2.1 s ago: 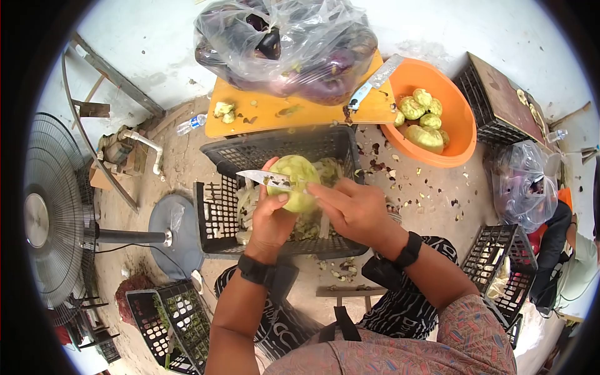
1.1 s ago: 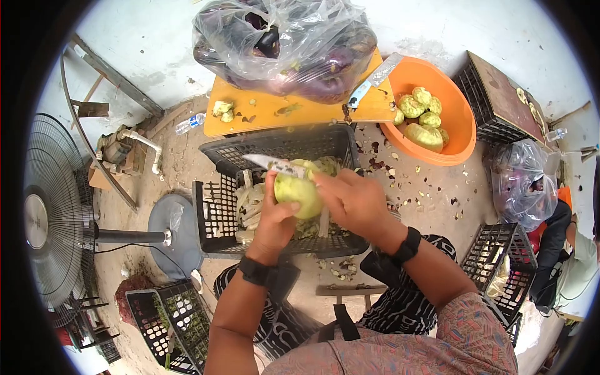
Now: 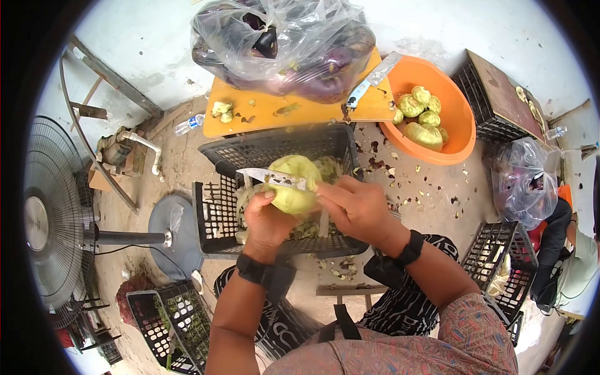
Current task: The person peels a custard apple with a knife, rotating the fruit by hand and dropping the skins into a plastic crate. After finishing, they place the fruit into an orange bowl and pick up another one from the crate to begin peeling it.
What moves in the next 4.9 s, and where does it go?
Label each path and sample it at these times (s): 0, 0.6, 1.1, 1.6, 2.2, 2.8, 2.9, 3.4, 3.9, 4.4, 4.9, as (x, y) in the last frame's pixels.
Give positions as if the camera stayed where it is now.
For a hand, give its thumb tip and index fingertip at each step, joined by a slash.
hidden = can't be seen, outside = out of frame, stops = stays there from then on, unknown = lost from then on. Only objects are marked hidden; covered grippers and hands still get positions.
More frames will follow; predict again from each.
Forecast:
peeled pale green round fruit: (293, 184) (290, 185) (273, 179) (254, 172) (280, 173) (285, 180) (286, 180) (288, 182) stops
pointed steel knife with brown handle: (298, 184) (299, 176) (319, 186) (333, 194) (291, 189) (286, 189) (288, 188) (288, 186) (290, 182) (292, 183) (299, 162)
left hand: (268, 193)/(297, 164) (267, 193)/(291, 162) (233, 175)/(276, 153) (218, 173)/(255, 151) (241, 165)/(283, 155) (249, 168)/(284, 159) (251, 169)/(286, 161) (254, 170)/(287, 162) (257, 169)/(291, 162) (253, 172)/(285, 161) (266, 171)/(295, 166)
right hand: (325, 199)/(319, 187) (323, 195)/(317, 182) (357, 215)/(359, 205) (339, 204)/(335, 192) (315, 203)/(303, 189) (306, 203)/(298, 189) (305, 203)/(296, 187) (301, 200)/(296, 186) (299, 197)/(295, 181) (305, 197)/(299, 182) (310, 177)/(308, 158)

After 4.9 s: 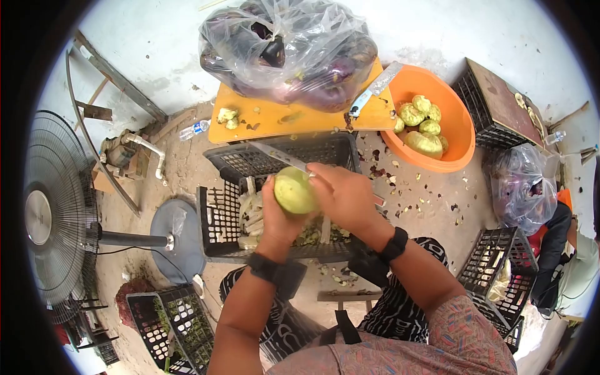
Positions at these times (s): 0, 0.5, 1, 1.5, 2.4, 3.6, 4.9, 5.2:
peeled pale green round fruit: (296, 189) (283, 182) (291, 188) (294, 190) (286, 184) (288, 186) (289, 191) (278, 184)
pointed steel knife with brown handle: (305, 168) (304, 189) (299, 185) (302, 180) (294, 195) (299, 187) (309, 172) (300, 190)
left hand: (272, 177)/(300, 173) (253, 175)/(284, 162) (262, 179)/(288, 168) (260, 177)/(287, 166) (254, 172)/(280, 162) (258, 177)/(274, 164) (258, 179)/(277, 166) (246, 178)/(276, 163)
right hand: (315, 182)/(313, 164) (317, 205)/(313, 191) (311, 199)/(307, 184) (315, 196)/(311, 180) (314, 209)/(306, 195) (316, 203)/(310, 189) (316, 185)/(314, 170) (315, 206)/(308, 187)

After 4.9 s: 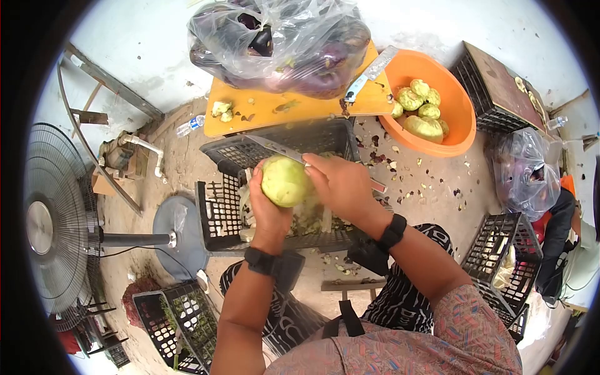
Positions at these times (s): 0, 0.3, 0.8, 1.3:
peeled pale green round fruit: (285, 180) (274, 174) (285, 181) (286, 181)
pointed steel knife with brown handle: (303, 160) (294, 179) (299, 162) (302, 161)
left hand: (253, 170)/(271, 156) (240, 169)/(270, 153) (254, 169)/(274, 158) (253, 170)/(278, 155)
right hand: (311, 173)/(308, 158) (310, 195)/(303, 176) (311, 177)/(307, 160) (314, 178)/(310, 163)

